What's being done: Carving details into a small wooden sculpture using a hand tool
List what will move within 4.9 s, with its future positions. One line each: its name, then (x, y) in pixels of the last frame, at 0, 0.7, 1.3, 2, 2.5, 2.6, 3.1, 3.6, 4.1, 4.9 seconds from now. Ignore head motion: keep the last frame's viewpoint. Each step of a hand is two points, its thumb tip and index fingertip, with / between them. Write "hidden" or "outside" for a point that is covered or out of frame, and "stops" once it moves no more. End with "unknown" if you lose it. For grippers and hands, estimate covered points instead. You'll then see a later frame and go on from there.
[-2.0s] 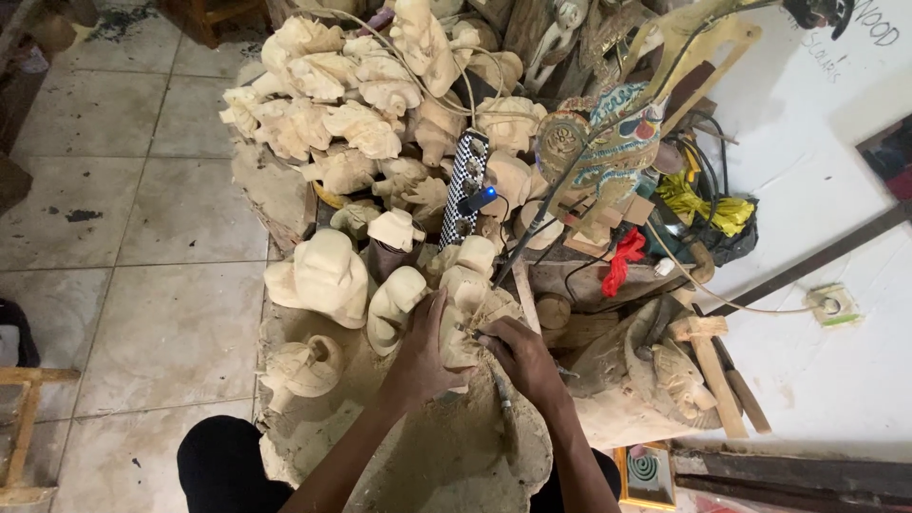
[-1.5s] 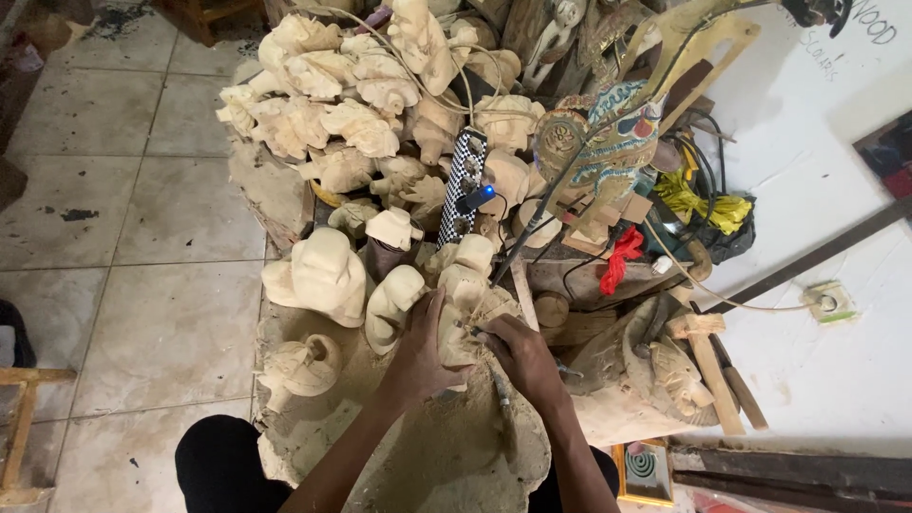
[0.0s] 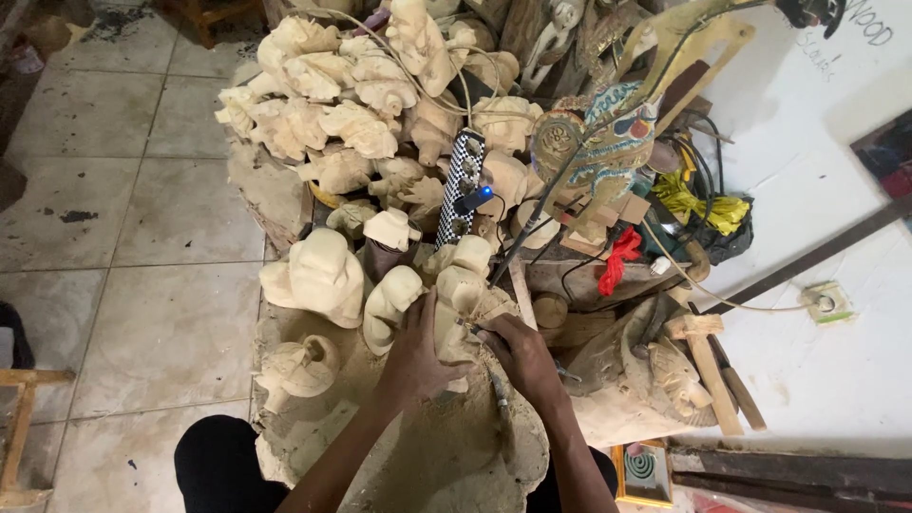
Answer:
dark-handled carving knife: (477, 331) (485, 338) (497, 331) (502, 335) (496, 334) (494, 334) (489, 339) (487, 341) (482, 343) (488, 346)
left hand: (470, 368)/(433, 284) (482, 362)/(447, 293) (477, 343)/(448, 284) (483, 353)/(463, 293) (473, 348)/(452, 287) (474, 349)/(451, 286) (472, 357)/(459, 292) (470, 360)/(459, 291) (471, 358)/(459, 292) (465, 371)/(456, 294)
right hand: (477, 331)/(482, 333) (486, 336)/(484, 333) (492, 334)/(495, 324) (497, 336)/(498, 322) (489, 336)/(490, 327) (486, 338)/(486, 329) (484, 340)/(487, 340) (485, 343)/(487, 344) (477, 350)/(479, 350) (486, 345)/(484, 348)

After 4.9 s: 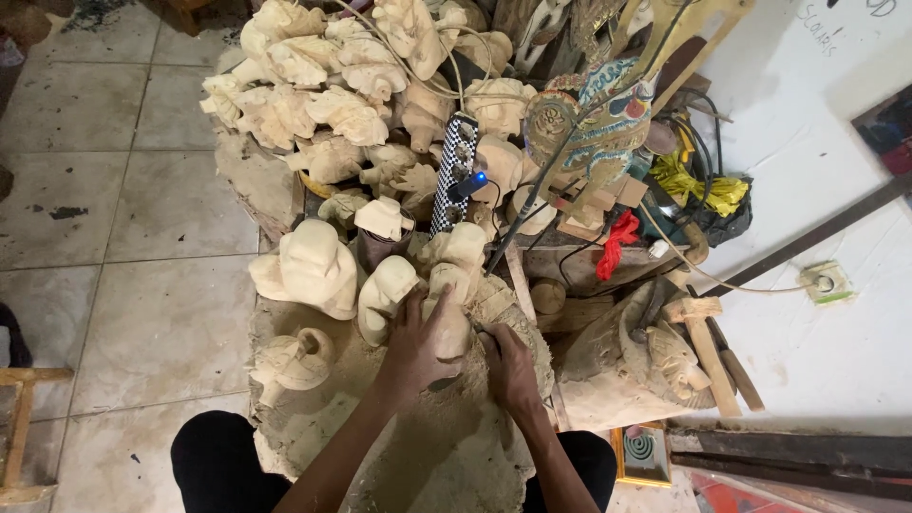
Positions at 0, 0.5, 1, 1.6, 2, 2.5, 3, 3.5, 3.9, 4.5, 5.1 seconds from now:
left hand: (461, 360)/(449, 283) (460, 358)/(450, 283) (461, 361)/(450, 285) (456, 357)/(447, 283) (460, 360)/(448, 284) (460, 359)/(448, 285) (466, 357)/(448, 280) (468, 355)/(449, 281) (464, 356)/(448, 281) (457, 357)/(435, 286) (462, 353)/(424, 286)
right hand: (480, 334)/(479, 337) (478, 335)/(475, 333) (474, 341)/(474, 339) (475, 339)/(475, 338) (480, 334)/(478, 332) (482, 328)/(479, 328) (474, 335)/(474, 330) (475, 336)/(477, 335) (477, 337)/(476, 337) (479, 330)/(476, 329) (471, 336)/(480, 316)

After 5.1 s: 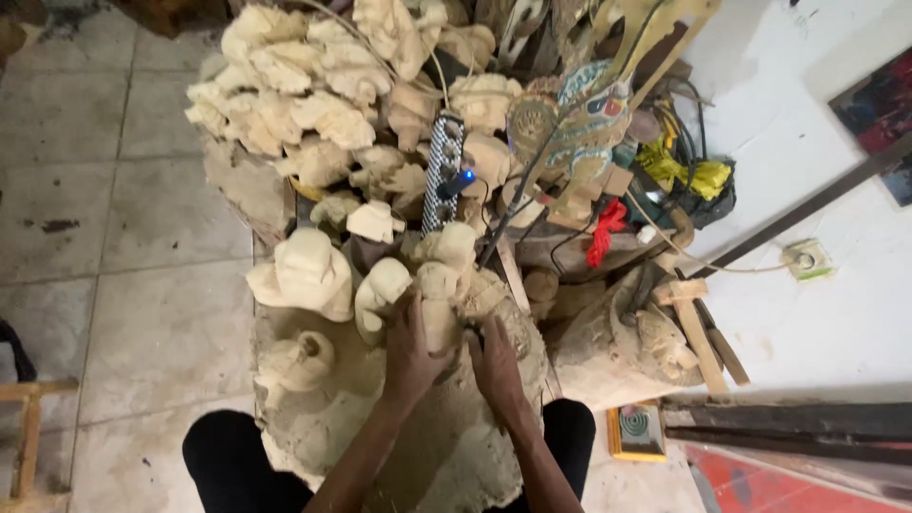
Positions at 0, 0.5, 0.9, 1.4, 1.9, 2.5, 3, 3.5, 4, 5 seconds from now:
left hand: (459, 349)/(419, 287) (457, 358)/(416, 299) (462, 353)/(410, 290) (459, 356)/(419, 299) (460, 377)/(434, 300) (462, 369)/(432, 294) (460, 373)/(434, 298) (462, 377)/(430, 299) (427, 365)/(433, 296) (445, 373)/(429, 289)
right hand: (467, 332)/(475, 312) (465, 327)/(467, 323) (469, 333)/(468, 329) (473, 331)/(474, 329) (480, 333)/(480, 327) (471, 333)/(471, 332) (470, 336)/(470, 331) (476, 332)/(474, 327) (466, 329)/(465, 326) (469, 327)/(466, 323)

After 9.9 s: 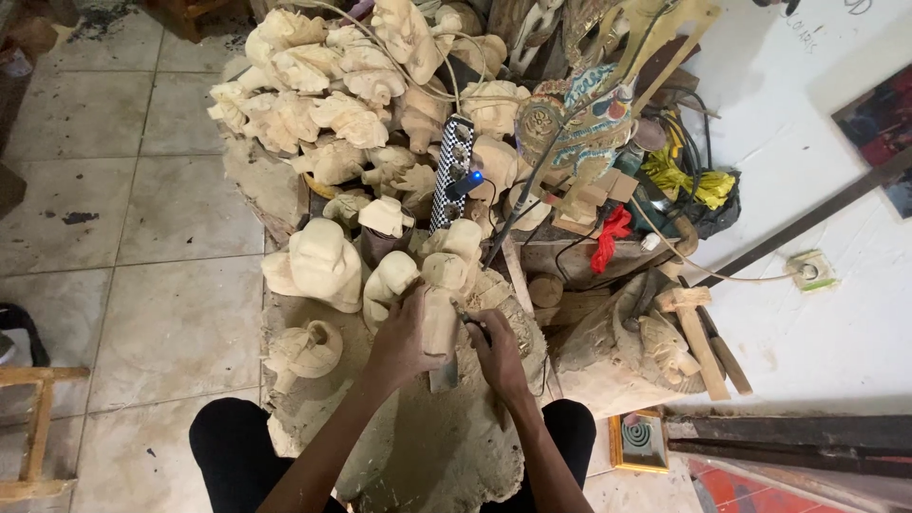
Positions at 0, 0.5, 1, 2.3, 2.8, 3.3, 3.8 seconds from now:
right hand: (469, 324)/(469, 321) (463, 331)/(462, 326) (469, 322)/(467, 319) (460, 319)/(462, 318) (466, 308)/(469, 307) (458, 306)/(463, 304) (457, 303)/(460, 303)

